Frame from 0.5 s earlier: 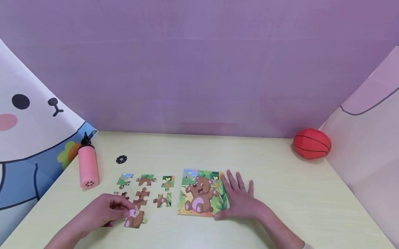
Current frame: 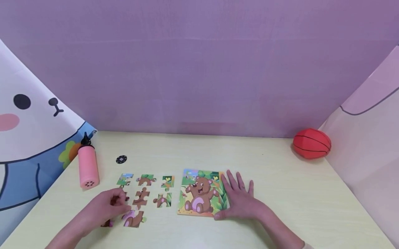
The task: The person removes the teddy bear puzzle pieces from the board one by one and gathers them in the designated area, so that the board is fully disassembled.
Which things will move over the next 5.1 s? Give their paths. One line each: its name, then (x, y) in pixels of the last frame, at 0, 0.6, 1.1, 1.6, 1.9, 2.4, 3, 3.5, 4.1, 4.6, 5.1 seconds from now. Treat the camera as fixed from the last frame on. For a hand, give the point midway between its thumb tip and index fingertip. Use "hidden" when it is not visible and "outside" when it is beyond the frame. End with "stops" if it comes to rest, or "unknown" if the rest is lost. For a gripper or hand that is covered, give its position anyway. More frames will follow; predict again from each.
green leafy corner puzzle piece: (218, 207) (218, 207) (218, 207) (218, 207) (218, 207) (218, 207) (218, 207) (217, 207) (216, 205) (215, 205) (211, 203)
left hand: (126, 207) (146, 207) (168, 204) (183, 203) (195, 205) (207, 205) (213, 203) (214, 203) (213, 198) (213, 198) (209, 195)

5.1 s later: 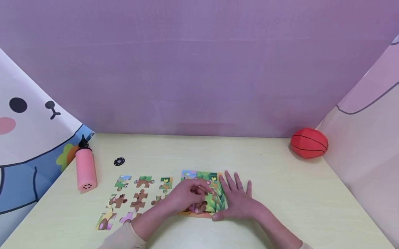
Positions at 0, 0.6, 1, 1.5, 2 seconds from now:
green leafy corner puzzle piece: (209, 204) (194, 206) (185, 207) (175, 210) (162, 220)
left hand: (207, 196) (192, 196) (183, 198) (172, 202) (161, 209)

